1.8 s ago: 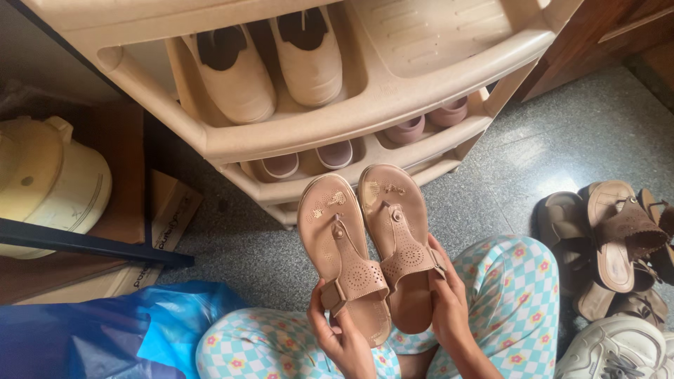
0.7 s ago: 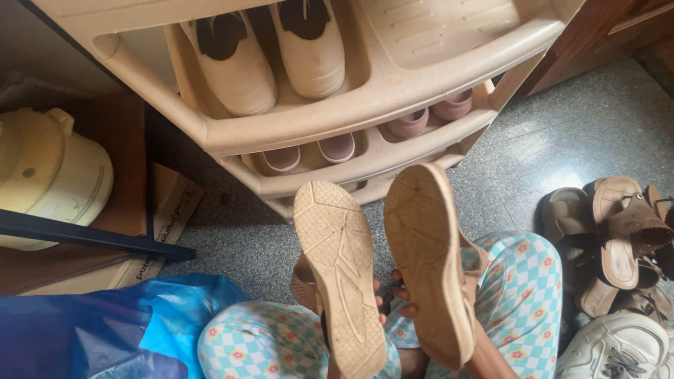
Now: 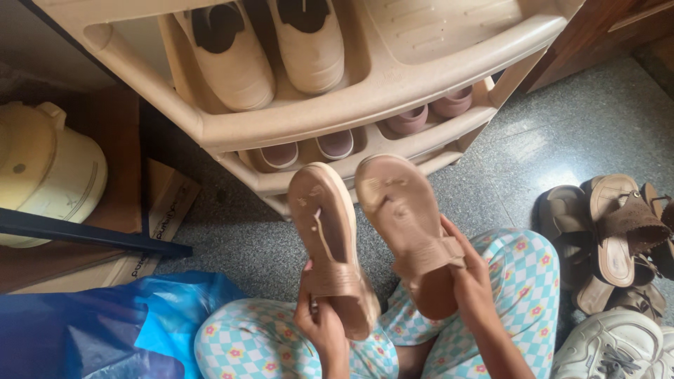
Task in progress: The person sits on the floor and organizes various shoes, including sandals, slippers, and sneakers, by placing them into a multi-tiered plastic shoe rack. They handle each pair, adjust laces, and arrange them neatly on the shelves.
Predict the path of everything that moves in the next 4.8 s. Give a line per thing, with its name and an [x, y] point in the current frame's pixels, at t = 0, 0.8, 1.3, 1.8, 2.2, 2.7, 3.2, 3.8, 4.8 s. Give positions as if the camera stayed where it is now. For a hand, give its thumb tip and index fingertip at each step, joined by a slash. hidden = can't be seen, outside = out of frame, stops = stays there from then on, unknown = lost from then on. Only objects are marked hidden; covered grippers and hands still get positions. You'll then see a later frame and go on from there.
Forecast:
tan thong sandal (left foot): [332, 251] [335, 274] [323, 219] [319, 223] [314, 209] hidden hidden hidden hidden
tan thong sandal (right foot): [411, 234] [393, 262] [361, 207] [364, 210] [359, 197] hidden hidden [360, 176] [360, 176]
brown two-strap bow sandal (right foot): [639, 301] [639, 301] [639, 301] [639, 301] [639, 301] [639, 301] [639, 301] [596, 285] outside
left hand: [322, 286]/[315, 266] [323, 293]/[316, 283] [303, 204]/[295, 207] [305, 254]/[310, 254] [287, 233]/[318, 223] [278, 216]/[294, 202] [435, 235]/[473, 223] [569, 293]/[536, 275] [664, 312]/[627, 250]
right hand: [449, 261]/[444, 227] [416, 273]/[414, 248] [370, 184]/[371, 175] [384, 228]/[392, 223] [376, 204]/[368, 197] [357, 187]/[351, 182] [562, 275]/[528, 250] [595, 274]/[624, 275] outside

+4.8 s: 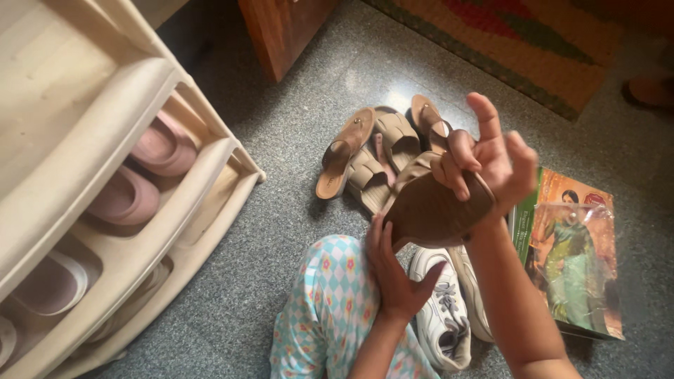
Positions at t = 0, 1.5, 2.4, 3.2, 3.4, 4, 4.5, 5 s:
brown two-strap bow sandal (left foot): [424, 230] [424, 230] [320, 155] [190, 366] [171, 376] [179, 367] [116, 328] outside
brown two-strap bow sandal (right foot): [434, 202] [518, 196] [493, 192] [244, 308] [234, 308] [230, 310] [192, 259] outside
left hand: [436, 255]/[384, 222] [430, 233]/[398, 187] [363, 188]/[322, 184] outside outside outside [199, 363]/outside outside
right hand: [511, 140]/[468, 108] [490, 241]/[520, 218] [472, 229]/[494, 209] [258, 358]/[260, 328] [251, 365]/[251, 339] [246, 370]/[247, 345] [208, 348]/[207, 319] outside

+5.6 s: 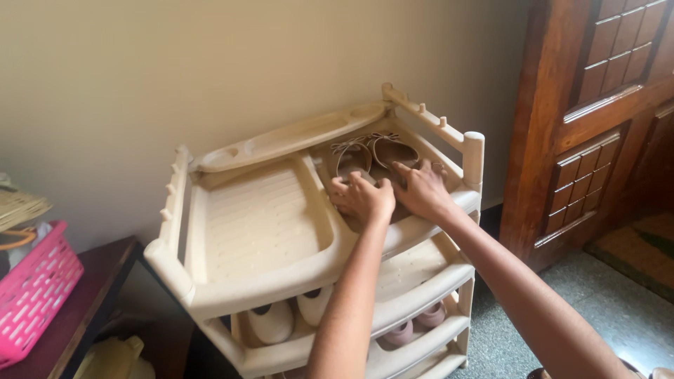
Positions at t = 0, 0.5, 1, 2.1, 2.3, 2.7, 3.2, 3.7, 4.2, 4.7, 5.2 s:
brown two-strap bow sandal (left foot): [352, 168] [359, 156] [363, 182] stops
brown two-strap bow sandal (right foot): [396, 161] [406, 150] [407, 165] [407, 165] [407, 165] [407, 165] [407, 165] [407, 165] [407, 165] [407, 165] hidden
left hand: [382, 182]/[361, 175] [406, 164]/[391, 145] outside outside outside outside outside [426, 373]/[405, 344] [267, 332]/[222, 350] [268, 336]/[222, 355] [264, 335]/[222, 356]
right hand: [392, 184]/[394, 160] [409, 168]/[409, 148] outside outside outside outside outside [516, 279]/[522, 273] [467, 223]/[447, 226] [467, 227]/[449, 231] [485, 271]/[476, 256]

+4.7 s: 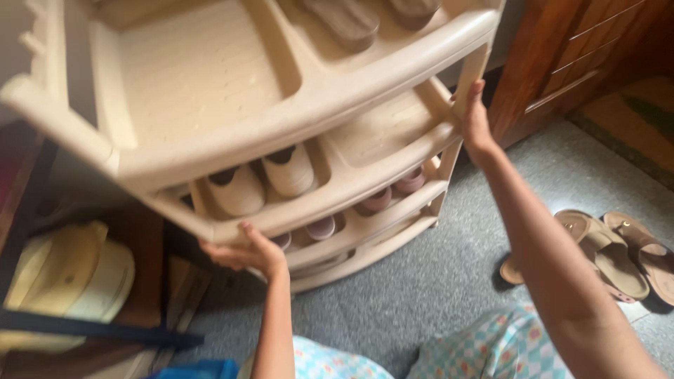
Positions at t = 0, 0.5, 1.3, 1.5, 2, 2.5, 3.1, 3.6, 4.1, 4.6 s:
beige woven slide (left foot): hidden hidden [556, 285] [557, 277] [602, 284] [590, 269] [386, 270] [364, 284] [377, 281] [385, 295]
beige woven slide (right foot): [608, 258] [608, 258] [589, 250] [592, 250] [667, 276] outside [450, 248] [412, 262] [426, 264] [429, 285]
loose pink shoe strap: hidden hidden hidden hidden hidden [569, 319] [559, 309] stops
left hand: [245, 219]/[198, 240] [241, 219]/[197, 241] [577, 321]/[572, 302] [562, 304]/[558, 288] [587, 317]/[558, 280] [547, 280]/[531, 252] [375, 299]/[358, 278] [357, 316]/[341, 296] [370, 315]/[350, 297] [374, 316]/[363, 299]
right hand: [481, 87]/[453, 98] [495, 140]/[482, 126] [553, 269]/[571, 246] [561, 265]/[568, 252] [604, 305]/[617, 298] [609, 313]/outside [412, 297]/[455, 262] [381, 316]/[415, 278] [393, 321]/[427, 282] [401, 331]/[427, 299]

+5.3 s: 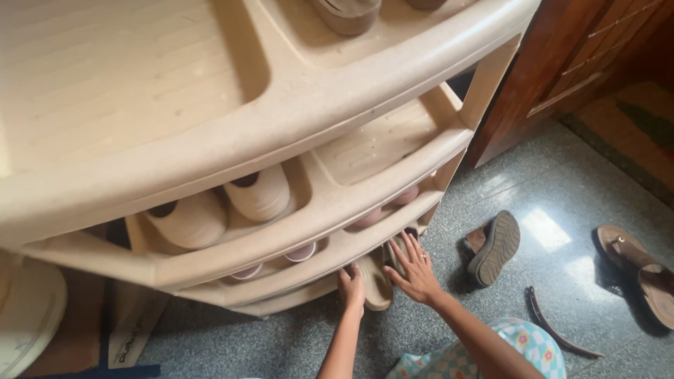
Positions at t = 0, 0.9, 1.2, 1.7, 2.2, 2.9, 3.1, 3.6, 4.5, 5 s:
beige woven slide (left foot): [373, 280] [384, 260] [381, 241] hidden hidden [389, 238] stops
beige woven slide (right foot): [402, 251] [406, 236] [409, 211] stops
brown perforated thong sandal (left foot): [493, 247] [493, 247] [493, 247] [493, 247] [493, 247] [493, 247] [493, 247] [502, 241] [551, 228] [527, 226]
brown perforated thong sandal (right foot): [639, 270] [639, 270] [639, 270] [639, 270] [639, 270] [639, 270] [639, 270] [643, 265] [591, 256] [570, 252]
left hand: [354, 264]/[339, 260] [373, 280]/[385, 253] [383, 259]/[377, 233] [373, 248]/[369, 246] [383, 237]/[379, 219] [531, 269]/[524, 252] [448, 245]/[431, 239] [452, 260]/[451, 257] [504, 269]/[501, 262] [504, 270]/[469, 239]
right hand: [386, 269]/[393, 238] [425, 261]/[420, 261] [423, 245]/[427, 239] [405, 244]/[411, 226] [417, 253]/[417, 238] [645, 355]/[643, 347] [638, 328]/[646, 323] [617, 307]/[636, 306] [548, 300]/[558, 297] [521, 292]/[537, 299]

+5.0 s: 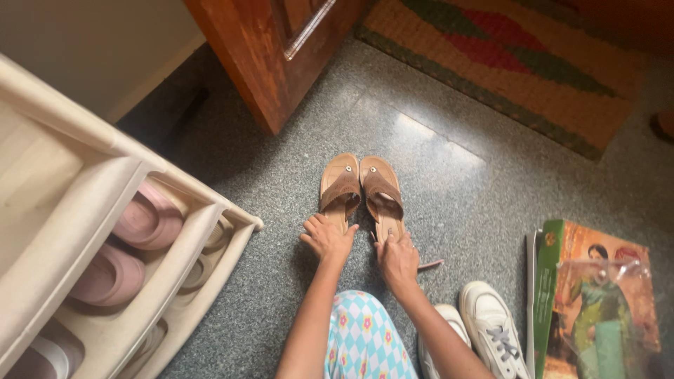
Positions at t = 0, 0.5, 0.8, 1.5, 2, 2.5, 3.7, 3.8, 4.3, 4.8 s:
brown perforated thong sandal (left foot): [339, 192] [298, 237] outside outside outside outside outside outside hidden hidden
brown perforated thong sandal (right foot): [382, 198] [376, 200] [377, 196] outside outside outside outside outside hidden hidden
left hand: [355, 230]/[314, 217] [310, 280]/[275, 271] outside outside outside outside outside outside outside outside
right hand: [376, 243]/[393, 240] [379, 237]/[395, 232] [384, 224]/[398, 212] outside outside outside outside outside outside outside

